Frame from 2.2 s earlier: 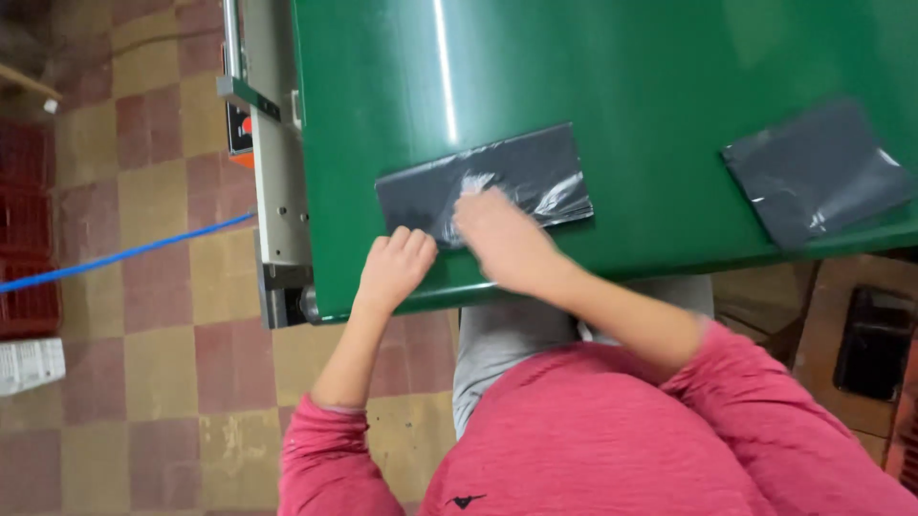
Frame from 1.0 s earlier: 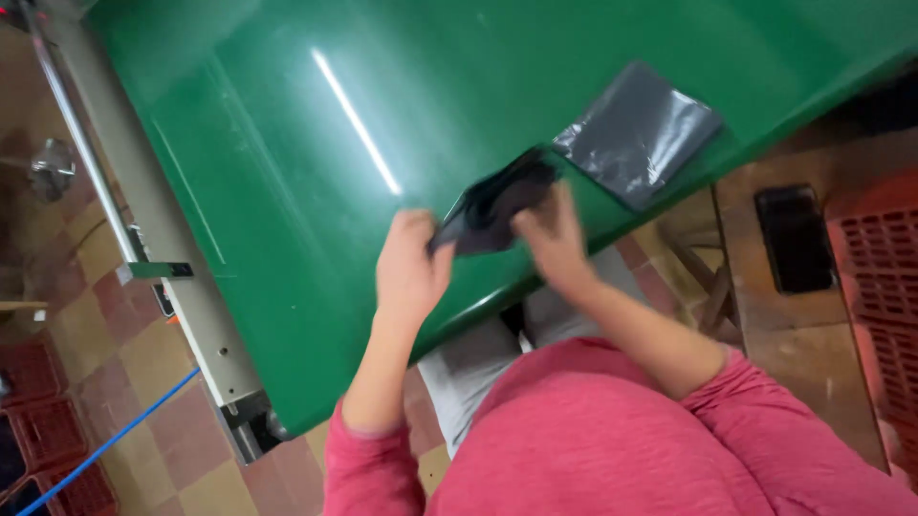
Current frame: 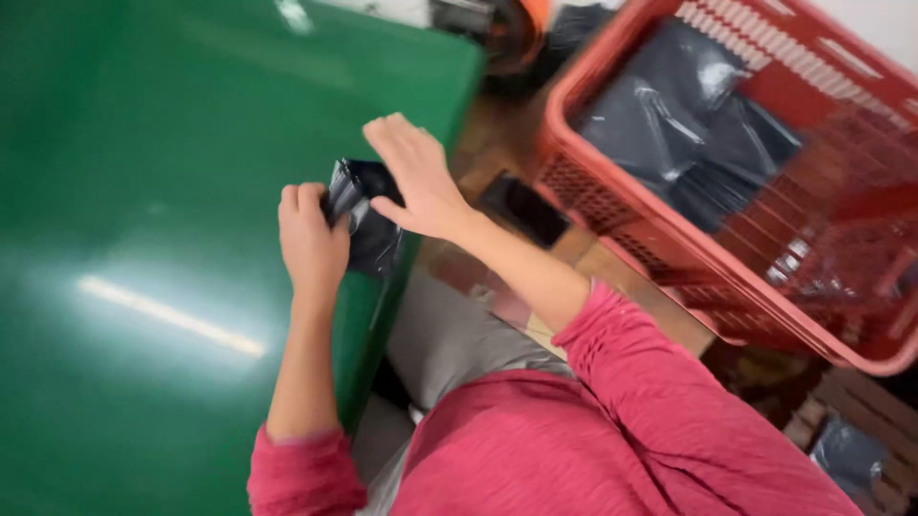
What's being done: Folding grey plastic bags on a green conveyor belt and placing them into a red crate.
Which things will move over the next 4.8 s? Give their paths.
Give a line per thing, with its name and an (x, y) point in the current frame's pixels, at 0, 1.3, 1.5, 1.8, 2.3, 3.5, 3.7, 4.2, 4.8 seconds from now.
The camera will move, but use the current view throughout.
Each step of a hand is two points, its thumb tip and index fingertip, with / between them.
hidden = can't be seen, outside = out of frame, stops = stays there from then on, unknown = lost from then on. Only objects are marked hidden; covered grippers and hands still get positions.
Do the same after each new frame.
grey plastic bag: hidden (28, 197) (28, 197) (28, 197) (282, 257) (299, 254) (240, 302) (242, 315) (294, 273)
left hand: (343, 215)/(324, 192) (421, 309)/(401, 298) (429, 343)/(403, 328) (417, 360)/(385, 334) (430, 318)/(420, 303) (238, 282)/(240, 270) (195, 337)/(246, 285) (307, 358)/(257, 351) (259, 264)/(301, 284)

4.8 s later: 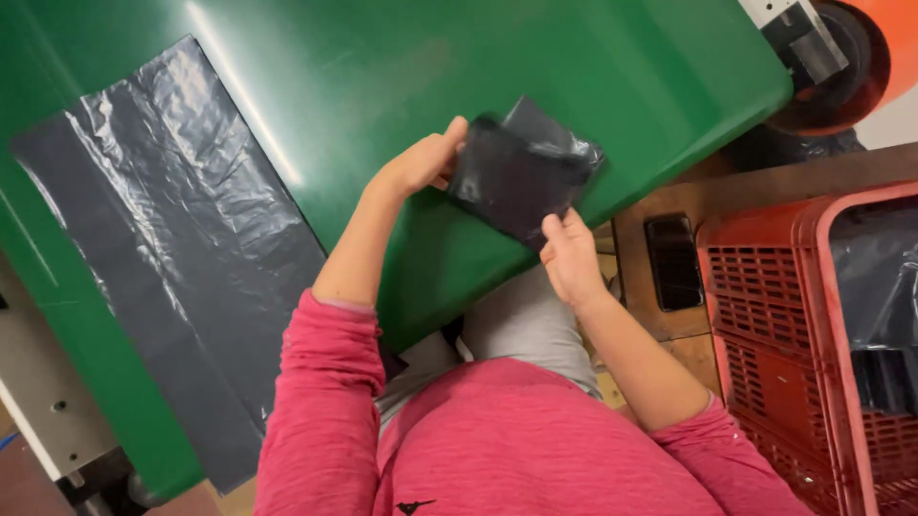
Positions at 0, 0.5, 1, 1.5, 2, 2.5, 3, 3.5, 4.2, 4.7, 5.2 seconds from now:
grey plastic bag: (525, 172) (523, 172) (485, 243) (485, 243) (485, 243) (485, 243) (485, 243) (485, 243) (485, 243) (485, 243) hidden
grey plastic bag: (179, 258) (179, 258) (179, 258) (188, 274) (227, 351) (312, 280) (296, 272) (287, 292) (348, 267) (361, 265) (596, 141)
left hand: (468, 134)/(476, 178) (488, 166)/(466, 166) (185, 343)/(169, 335) (199, 437)/(182, 417) outside (191, 239)/(180, 229) (115, 284)/(201, 259) (224, 378)/(165, 349) (274, 263)/(289, 289) (319, 265)/(297, 268) (572, 110)/(546, 107)
right hand: (540, 226)/(532, 205) (511, 195)/(518, 173) (409, 270)/(403, 206) (309, 385)/(274, 385) (381, 408)/(364, 403) (319, 199)/(312, 173) (296, 216)/(284, 207) (363, 300)/(344, 288) (373, 283)/(356, 276) (387, 283)/(385, 276) (622, 161)/(665, 134)

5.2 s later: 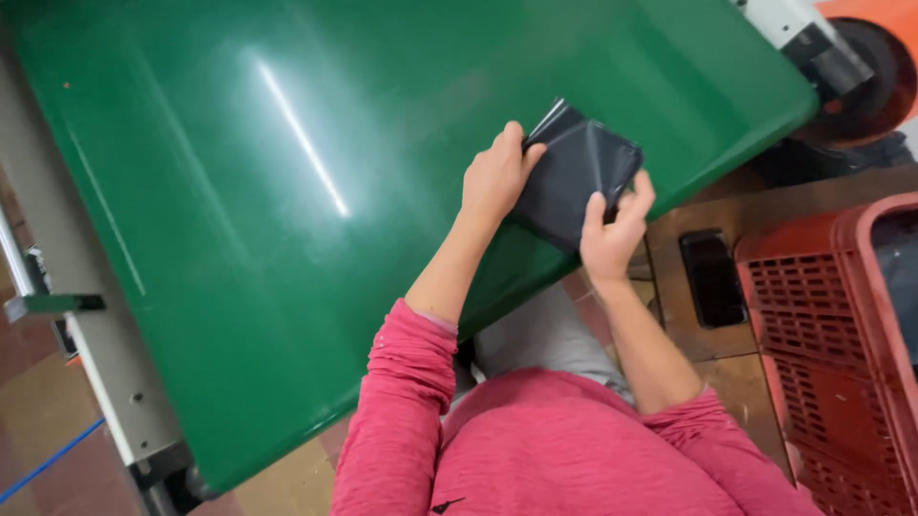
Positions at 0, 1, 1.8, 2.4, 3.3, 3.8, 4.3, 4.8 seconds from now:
grey plastic bag: (574, 175) outside hidden hidden hidden hidden hidden hidden
grey plastic bag: hidden hidden outside outside (625, 216) (581, 194) (577, 204) (621, 200)
left hand: (543, 147)/(517, 145) (761, 279)/(785, 262) (590, 307)/(584, 282) (558, 318)/(559, 279) (528, 198)/(517, 186) (483, 160)/(461, 151) (448, 208)/(500, 193) (555, 286)/(550, 261)
right hand: (599, 195)/(641, 166) outside outside (641, 266)/(627, 260) (713, 157)/(719, 128) (599, 115)/(597, 76) (648, 170)/(640, 161) (623, 261)/(611, 235)

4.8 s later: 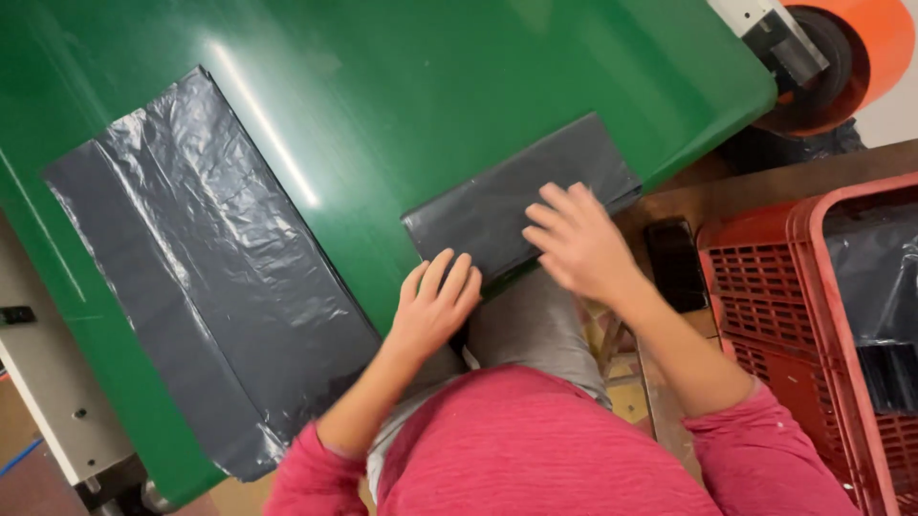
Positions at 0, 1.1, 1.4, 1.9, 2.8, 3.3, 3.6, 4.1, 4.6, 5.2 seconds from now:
grey plastic bag: (516, 198) (519, 219) (473, 231) (334, 288) (334, 288) (334, 288) (334, 288) (334, 288) (334, 288) hidden
grey plastic bag: (212, 275) (212, 275) (212, 275) (100, 345) (241, 298) (191, 317) (175, 310) (216, 307) (286, 256) (474, 161)
left hand: (471, 286)/(462, 261) (502, 195)/(472, 202) (438, 259)/(426, 251) (139, 475)/(102, 457) (128, 268)/(107, 256) (33, 331)/(133, 295) (68, 364)/(80, 341) (222, 370)/(222, 369) (236, 256)/(216, 260) (424, 151)/(405, 142)
right hand: (545, 258)/(530, 231) (565, 233)/(573, 215) (484, 237)/(484, 216) (252, 406)/(216, 406) (261, 208)/(253, 185) (234, 263)/(210, 257) (269, 290)/(249, 289) (271, 377)/(234, 370) (326, 251)/(316, 255) (501, 175)/(545, 140)

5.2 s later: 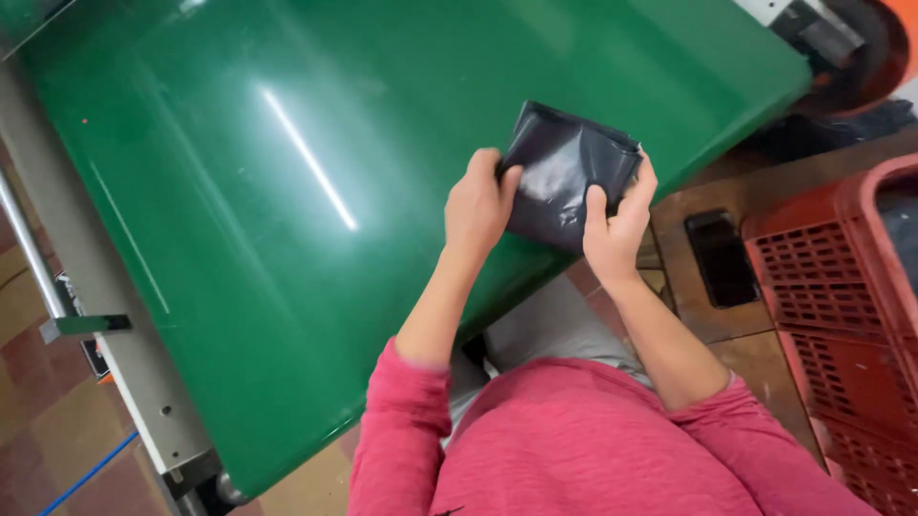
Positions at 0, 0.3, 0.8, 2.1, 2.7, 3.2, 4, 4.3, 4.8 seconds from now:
grey plastic bag: (568, 175) (562, 178) (617, 223) hidden hidden hidden hidden hidden hidden
grey plastic bag: hidden hidden hidden outside outside outside (568, 202) (544, 195) (522, 194)
left hand: (514, 171)/(495, 164) (530, 160)/(507, 157) (611, 207)/(616, 184) (539, 300)/(527, 278) (533, 321)/(513, 287) (558, 312)/(557, 261) (466, 172)/(457, 168) (445, 166)/(430, 159) (419, 201)/(469, 191)
right hand: (592, 187)/(636, 149) (589, 177)/(627, 145) (652, 212)/(699, 149) unknown

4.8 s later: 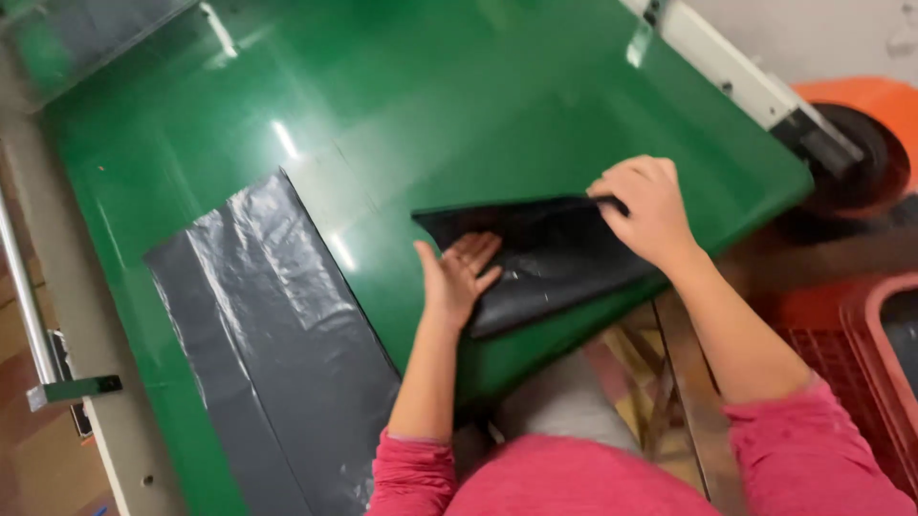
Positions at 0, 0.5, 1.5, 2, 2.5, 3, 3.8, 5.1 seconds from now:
grey plastic bag: (538, 261) (559, 248) (572, 261) (558, 291) stops
grey plastic bag: (275, 358) (275, 358) (275, 358) (275, 358) (222, 445) (292, 338) (243, 381) (372, 328)
left hand: (427, 238)/(480, 233) (500, 328)/(491, 303) (507, 271)/(495, 274) (266, 498)/(243, 474) outside (154, 328)/(149, 317) (63, 446)/(119, 410) (322, 343)/(298, 341)
right hand: (605, 208)/(598, 195) (573, 324)/(558, 288) (519, 298)/(513, 268) (367, 467)/(331, 430) outside (282, 265)/(277, 251) (284, 384)/(268, 391) (384, 363)/(380, 351)

